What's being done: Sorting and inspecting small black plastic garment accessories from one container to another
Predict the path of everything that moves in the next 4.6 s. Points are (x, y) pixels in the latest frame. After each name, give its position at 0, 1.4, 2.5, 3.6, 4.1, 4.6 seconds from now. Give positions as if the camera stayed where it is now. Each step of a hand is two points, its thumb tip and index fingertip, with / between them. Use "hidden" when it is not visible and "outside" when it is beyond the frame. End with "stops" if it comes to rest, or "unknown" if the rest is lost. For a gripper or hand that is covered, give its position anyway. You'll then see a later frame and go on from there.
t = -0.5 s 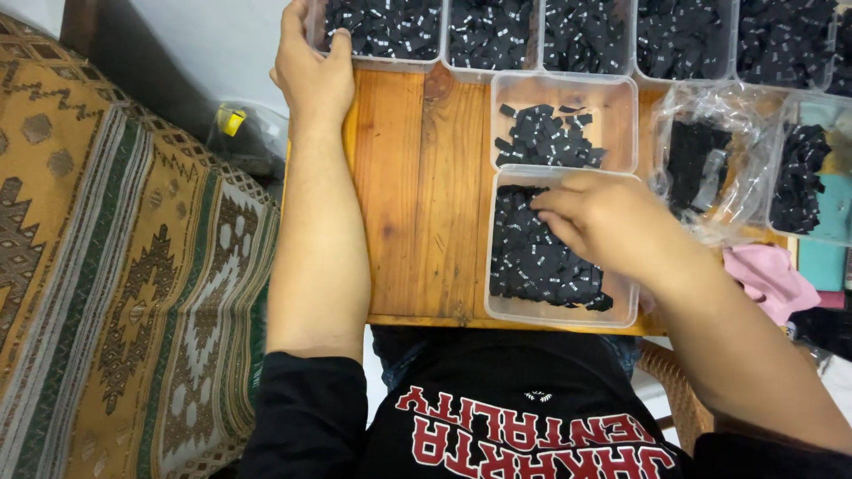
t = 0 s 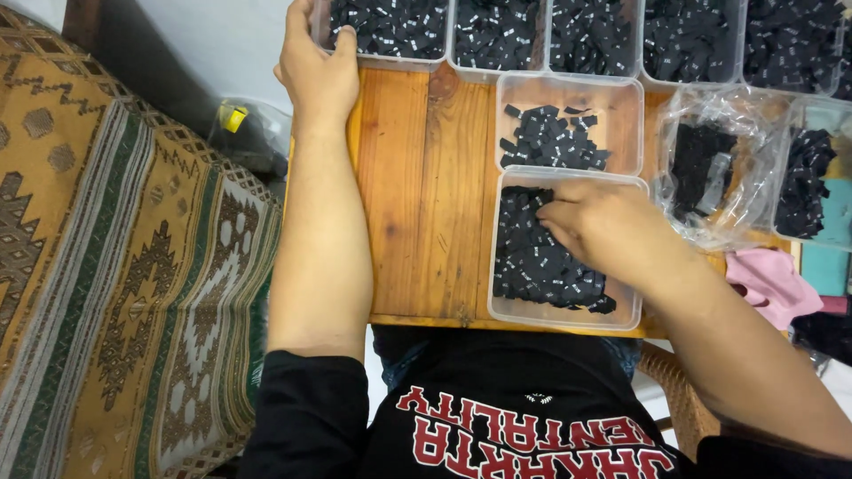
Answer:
small black garment tag: (539, 217) (558, 173) hidden hidden hidden hidden
right hand: (549, 221)/(549, 218) (571, 188)/(551, 175) (585, 148)/(583, 120) (567, 217)/(559, 218) (581, 167)/(573, 145) (533, 267)/(533, 251)

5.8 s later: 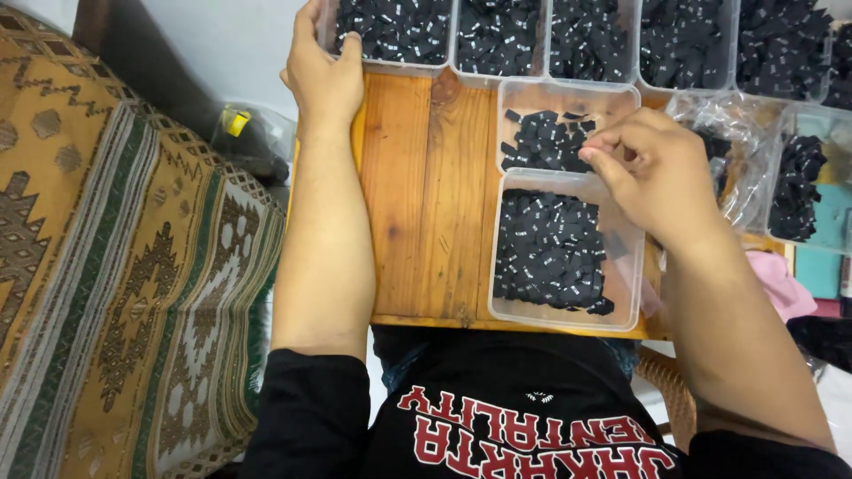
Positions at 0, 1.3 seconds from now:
right hand: (583, 153)/(587, 147) (590, 233)/(584, 228)

